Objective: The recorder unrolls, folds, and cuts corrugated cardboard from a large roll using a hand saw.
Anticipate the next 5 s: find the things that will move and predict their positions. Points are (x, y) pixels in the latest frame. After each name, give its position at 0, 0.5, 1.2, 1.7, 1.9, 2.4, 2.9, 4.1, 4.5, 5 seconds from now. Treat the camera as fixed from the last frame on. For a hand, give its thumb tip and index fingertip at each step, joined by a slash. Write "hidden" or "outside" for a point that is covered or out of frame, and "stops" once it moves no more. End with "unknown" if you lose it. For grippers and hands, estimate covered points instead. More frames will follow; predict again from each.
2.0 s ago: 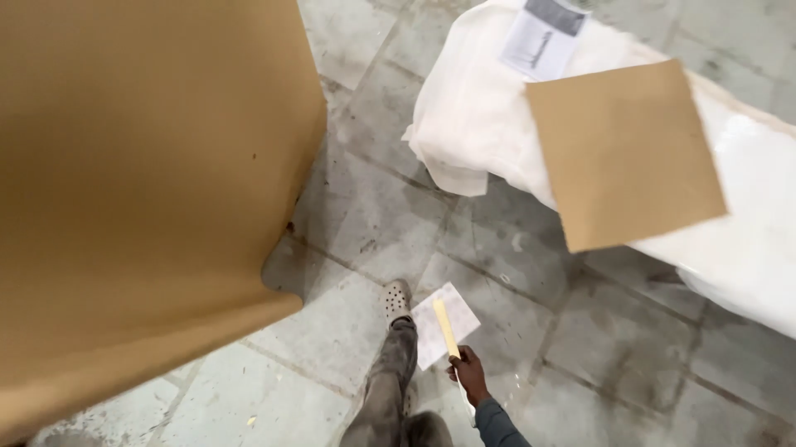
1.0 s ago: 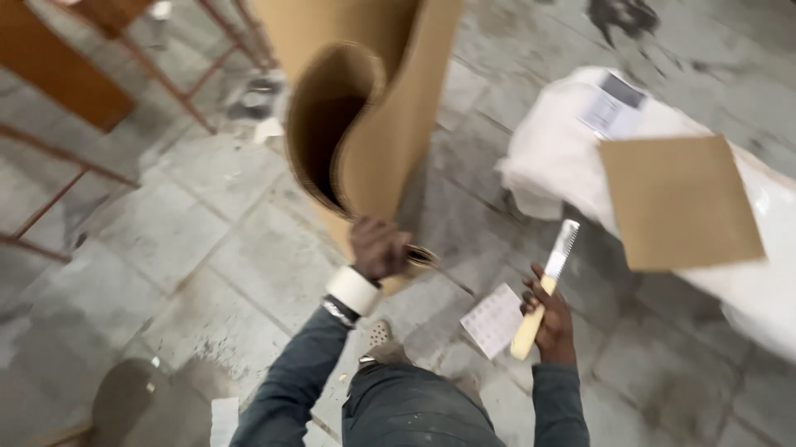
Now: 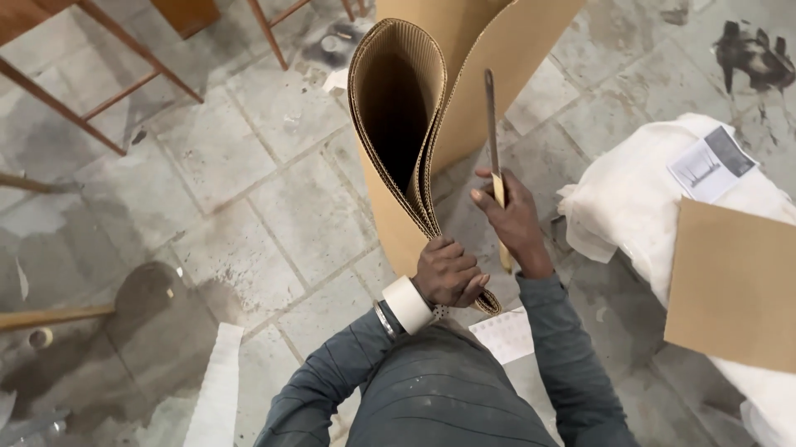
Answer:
large folded corrugated cardboard sheet: (423, 130) (389, 133) (387, 140) (384, 131) (385, 132) (379, 131) (380, 132) (387, 134) stops
hand saw with pale wooden handle: (496, 174) (464, 142) (444, 134) (420, 135) (414, 134) (400, 138) (403, 139) (437, 139) (429, 132) (404, 138)
right hand: (473, 195)/(480, 175) (442, 165)/(447, 149) (431, 162)/(434, 146) (412, 163)/(416, 150) (418, 163)/(416, 152) (407, 166)/(406, 153) (408, 171)/(409, 159) (430, 158)/(431, 149) (427, 157)/(431, 148) (406, 166)/(419, 156)

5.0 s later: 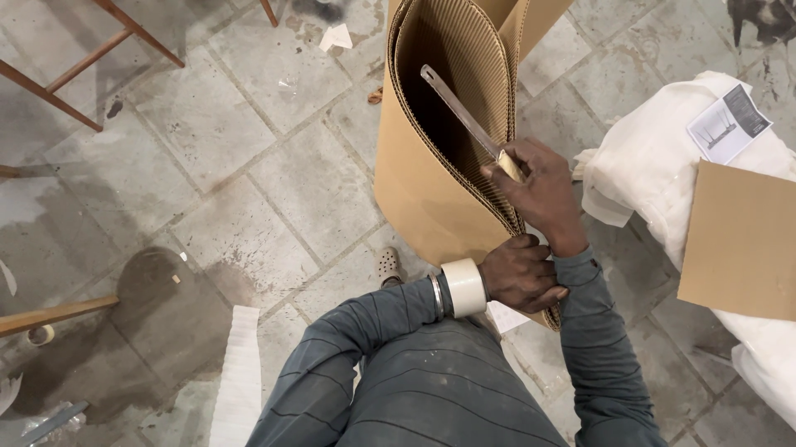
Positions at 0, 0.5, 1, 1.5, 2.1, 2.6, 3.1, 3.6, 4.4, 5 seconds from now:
large folded corrugated cardboard sheet: (458, 130) (455, 129) (454, 123) (454, 123) (457, 123) (464, 134) (499, 141) (519, 172) (548, 195) (536, 203)
hand saw with pale wooden handle: (483, 137) (477, 141) (463, 149) (465, 148) (463, 151) (580, 162) (579, 307) (576, 293) (555, 363) (574, 349)
left hand: (564, 291)/(545, 283) (564, 291)/(547, 281) (564, 290)/(547, 281) (563, 290)/(549, 279) (564, 289)/(553, 277) (573, 291)/(550, 283) (583, 287)/(568, 286) (587, 282)/(575, 275) (595, 280)/(572, 279) (593, 281)/(577, 282)
right hand: (485, 171)/(500, 158) (474, 182)/(499, 160) (492, 182)/(491, 158) (479, 180)/(489, 159) (475, 181)/(488, 159) (557, 188)/(558, 180) (537, 318)/(558, 301) (544, 294)/(559, 290) (533, 372)/(524, 351) (553, 388)/(535, 363)

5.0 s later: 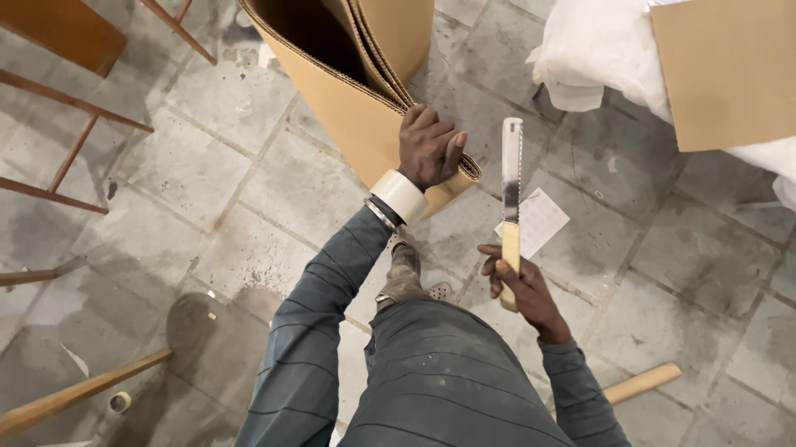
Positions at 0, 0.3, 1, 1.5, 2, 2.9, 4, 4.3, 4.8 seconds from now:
large folded corrugated cardboard sheet: (361, 81) (358, 83) (359, 88) (360, 87) (360, 87) (353, 88) (358, 98) (366, 89) (379, 86)
hand saw with pale wooden handle: (511, 216) (516, 212) (515, 205) (516, 206) (533, 212) (566, 212) (510, 193) (496, 191) (499, 197)
left hand: (463, 131)/(454, 142) (465, 132)/(455, 144) (466, 134)/(456, 145) (468, 134)/(457, 143) (469, 138)/(456, 147) (479, 147)/(459, 147) (479, 142)/(459, 149) stops
right hand: (500, 263)/(483, 249) (524, 256)/(509, 232) (528, 246)/(511, 227) (530, 246)/(515, 230) (560, 261)/(553, 229) (634, 268)/(607, 205) (567, 215)/(522, 182) (525, 209)/(496, 185) (534, 234)/(506, 201)

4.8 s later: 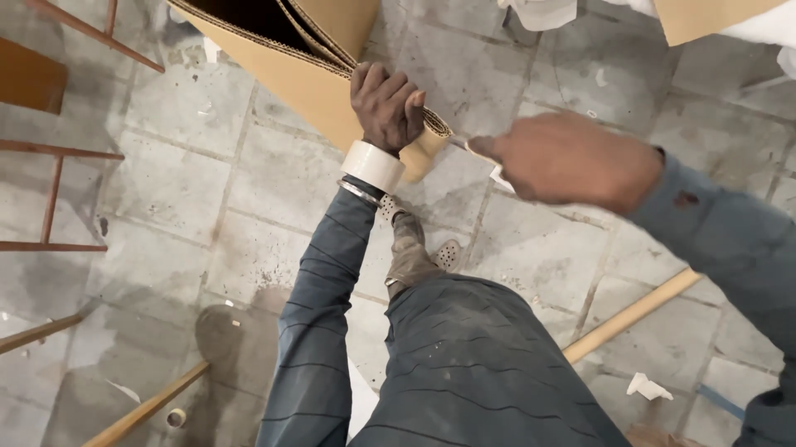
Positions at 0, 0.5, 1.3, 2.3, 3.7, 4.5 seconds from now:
large folded corrugated cardboard sheet: (305, 52) (308, 48) (315, 46) (332, 64) (339, 59) (372, 50)
hand saw with pale wooden handle: (465, 144) (465, 152) (465, 161) (459, 164) (445, 164) (449, 166)
left hand: (424, 86)/(411, 100) (422, 84)/(412, 94) (423, 83)/(411, 96) (425, 86)/(412, 98) (430, 93)/(417, 102) (437, 102)/(421, 110)
right hand: (510, 176)/(475, 146) (514, 182)/(482, 157) (502, 184)/(475, 156) (491, 196)/(468, 163) (472, 187)/(451, 159) (472, 192)/(452, 166)

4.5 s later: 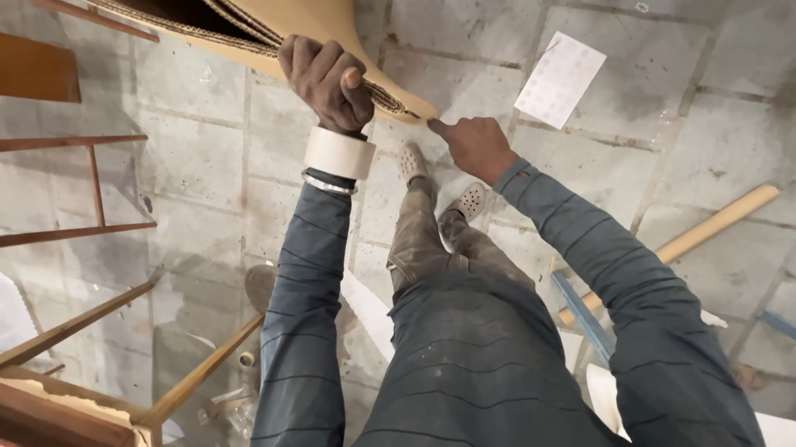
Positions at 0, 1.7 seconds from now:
hand saw with pale wooden handle: (429, 122) (444, 133)
right hand: (461, 143)/(433, 120) (483, 153)/(454, 128)

